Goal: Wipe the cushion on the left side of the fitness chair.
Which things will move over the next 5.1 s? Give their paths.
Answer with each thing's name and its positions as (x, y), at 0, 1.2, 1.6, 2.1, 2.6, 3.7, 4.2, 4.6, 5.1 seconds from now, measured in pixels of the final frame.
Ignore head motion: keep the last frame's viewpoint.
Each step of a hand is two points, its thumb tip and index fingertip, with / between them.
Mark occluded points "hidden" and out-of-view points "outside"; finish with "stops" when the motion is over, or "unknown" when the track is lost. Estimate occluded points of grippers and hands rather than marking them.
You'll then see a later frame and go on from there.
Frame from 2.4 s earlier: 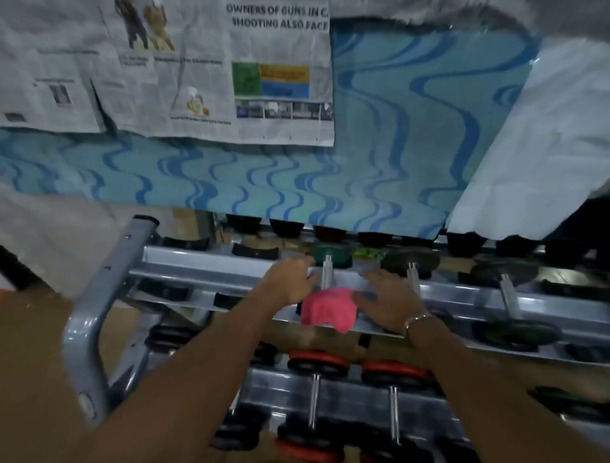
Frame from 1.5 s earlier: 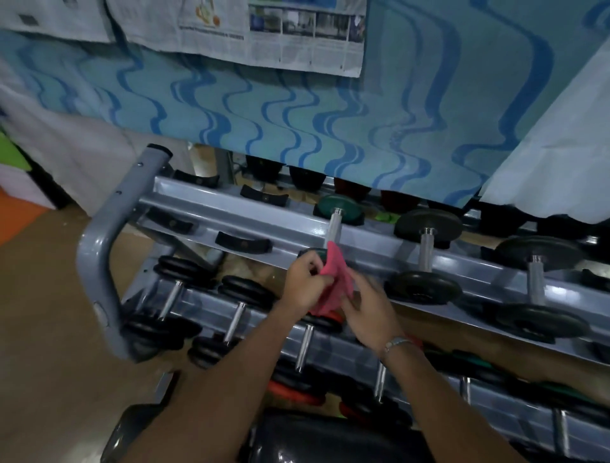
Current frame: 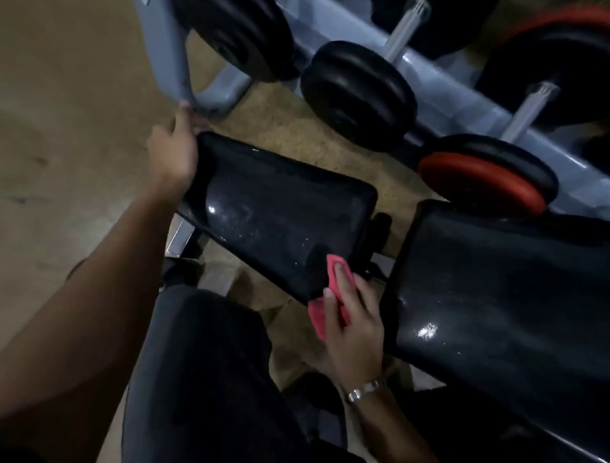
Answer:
pink rag: (332, 294) (310, 272) (312, 274) (321, 295) (322, 309) (361, 208) (351, 184) (336, 187) (352, 237)
left hand: (184, 100)/(213, 128) (188, 119)/(218, 132) (194, 124)/(215, 129) (170, 117)/(195, 132) (187, 105)/(199, 128) (194, 100)/(210, 123) (191, 100)/(210, 131) (190, 102)/(212, 128) (190, 102)/(216, 124)
right hand: (329, 292)/(337, 263) (310, 304)/(311, 256) (307, 306)/(305, 266) (319, 313)/(310, 282) (339, 272)/(343, 239) (373, 218)/(353, 203) (363, 197)/(346, 181) (354, 199)/(334, 184) (344, 187)/(329, 177)

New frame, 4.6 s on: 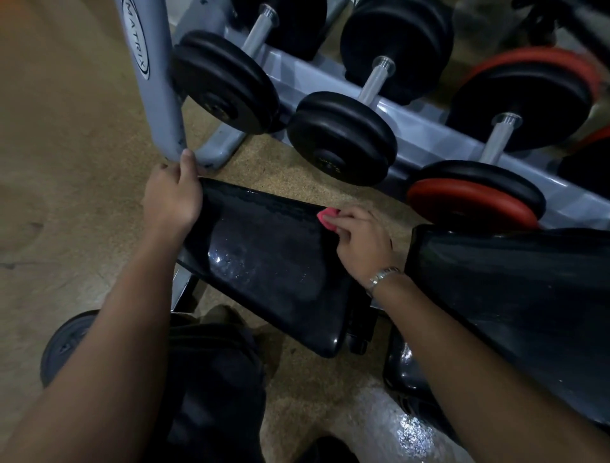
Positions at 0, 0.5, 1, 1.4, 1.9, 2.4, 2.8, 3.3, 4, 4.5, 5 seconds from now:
pink rag: (328, 219) (349, 267) (334, 263) (314, 227) (339, 302) (309, 314) (280, 275) (316, 362) (294, 355) (279, 327) (282, 334)
left hand: (183, 149)/(204, 173) (183, 149)/(208, 169) (182, 149)/(207, 170) (192, 156)/(202, 177) (192, 168)/(199, 175) (189, 167)/(198, 172) (186, 167)/(196, 175) (187, 165)/(197, 180) (184, 163)/(194, 183) (182, 161)/(191, 179) (179, 158)/(191, 175)
right hand: (347, 230)/(325, 217) (336, 219)/(320, 211) (326, 214)/(311, 199) (324, 241)/(310, 225) (326, 257)/(315, 250) (302, 264)/(293, 252) (293, 289)/(278, 277) (304, 304)/(286, 298) (281, 300)/(266, 297) (273, 270)/(259, 261) (265, 282)/(253, 275)

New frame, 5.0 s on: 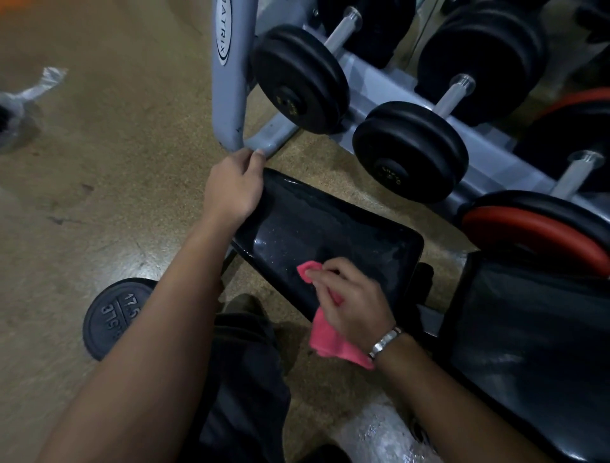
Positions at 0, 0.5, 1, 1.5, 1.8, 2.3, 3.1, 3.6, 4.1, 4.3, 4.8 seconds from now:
pink rag: (330, 336) (360, 294) (339, 284) (343, 274) (321, 261) (340, 257) (333, 251) (318, 272) (318, 295) (311, 325) (298, 314)
left hand: (257, 146)/(261, 164) (258, 150)/(260, 167) (258, 150)/(260, 168) (253, 165)/(262, 162) (253, 162)/(262, 160) (252, 161)/(261, 158) (252, 162)/(263, 162) (250, 162)/(261, 162) (250, 162)/(261, 162) (247, 163)/(258, 164) (244, 164)/(254, 162)
right hand: (319, 282)/(308, 273) (359, 238)/(351, 229) (345, 231)/(337, 221) (339, 228)/(328, 217) (327, 214)/(316, 203) (338, 211)/(325, 204) (331, 202)/(316, 195) (312, 226)/(301, 214) (313, 242)/(301, 235) (302, 274)/(288, 264) (298, 257)/(286, 245)

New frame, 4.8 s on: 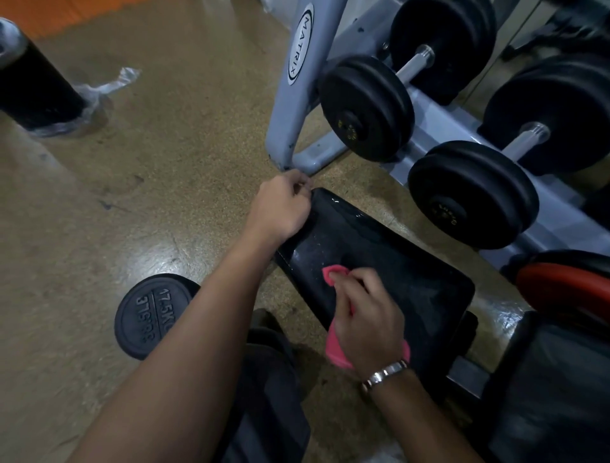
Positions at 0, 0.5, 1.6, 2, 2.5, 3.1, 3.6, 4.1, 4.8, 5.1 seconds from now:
pink rag: (336, 346) (335, 364) (343, 333) (348, 317) (338, 298) (349, 264) (340, 252) (339, 242) (336, 255) (335, 279)
left hand: (303, 183)/(312, 182) (301, 186)/(312, 184) (285, 200)/(306, 193) (280, 202)/(302, 195) (289, 195)/(306, 193) (286, 197)/(302, 187) (286, 199)/(301, 188) (276, 203)/(301, 187) (277, 203)/(301, 187) (274, 206)/(302, 194)
right hand: (343, 285)/(333, 270) (326, 308)/(313, 297) (326, 275)/(316, 263) (339, 256)/(328, 245) (344, 245)/(335, 229) (356, 207)/(346, 202) (336, 209)/(319, 205) (338, 198)/(318, 192) (334, 213)/(313, 206) (340, 234)/(318, 217)

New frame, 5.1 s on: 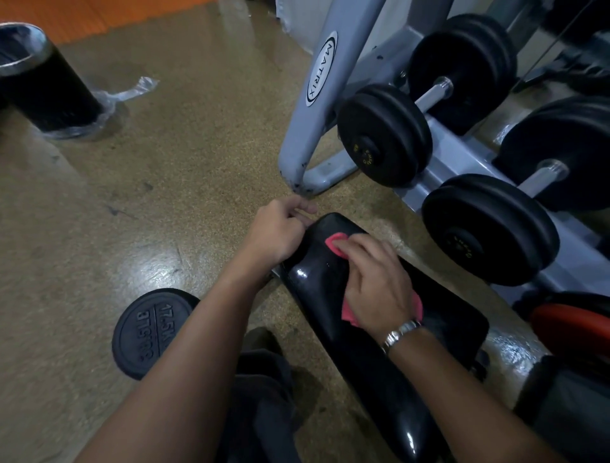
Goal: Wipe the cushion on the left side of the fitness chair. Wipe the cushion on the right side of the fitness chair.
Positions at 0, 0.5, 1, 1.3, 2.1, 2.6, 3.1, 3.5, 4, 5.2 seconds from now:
pink rag: (349, 308) (363, 332) (333, 334) (317, 331) (304, 324) (316, 297) (308, 329) (335, 282) (453, 365) outside
left hand: (290, 229)/(319, 218) (274, 237)/(304, 224) (272, 237)/(301, 229) (276, 239)/(303, 231) (279, 235)/(303, 228) (275, 234)/(301, 227) (275, 240)/(306, 230) (275, 237)/(303, 228) (315, 223)/(334, 214) (521, 423)/(549, 412)
right hand: (356, 262)/(335, 243) (366, 287)/(342, 269) (341, 284)/(323, 254) (329, 287)/(310, 256) (306, 282)/(286, 263) (320, 252)/(300, 240) (312, 287)/(293, 266) (342, 235)/(322, 225) (472, 313)/(461, 286) outside

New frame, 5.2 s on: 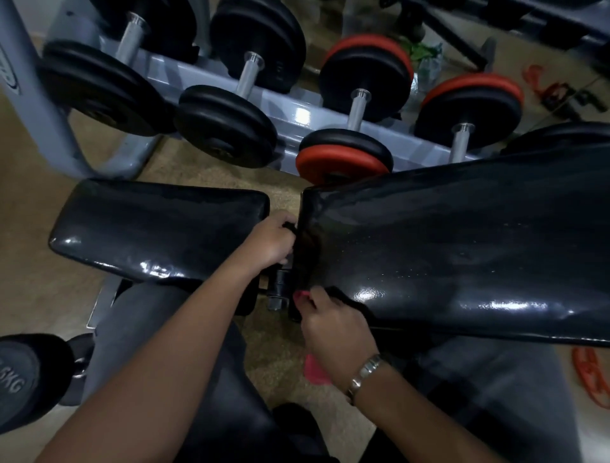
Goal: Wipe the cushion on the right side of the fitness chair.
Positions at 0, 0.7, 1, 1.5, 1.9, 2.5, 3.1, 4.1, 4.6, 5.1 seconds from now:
pink rag: (315, 368) (294, 358) (308, 345) (352, 369) (395, 355) (412, 378) (418, 380) (482, 383) (522, 358) (545, 393)
left hand: (285, 240)/(299, 223) (284, 234)/(304, 221) (283, 235)/(303, 221) (282, 229)/(298, 223) (339, 260)/(352, 245) (343, 249)/(352, 234) (369, 268)/(370, 254) (390, 307)/(409, 292) (435, 306)/(456, 276) (435, 304)/(469, 288)
right hand: (317, 363)/(307, 320) (297, 335)/(292, 310) (319, 329)/(313, 312) (355, 350)/(340, 319) (396, 334)/(382, 292) (409, 329)/(387, 307) (414, 342)/(396, 308) (472, 322)/(458, 298) (531, 303)/(525, 275) (533, 318)/(514, 298)

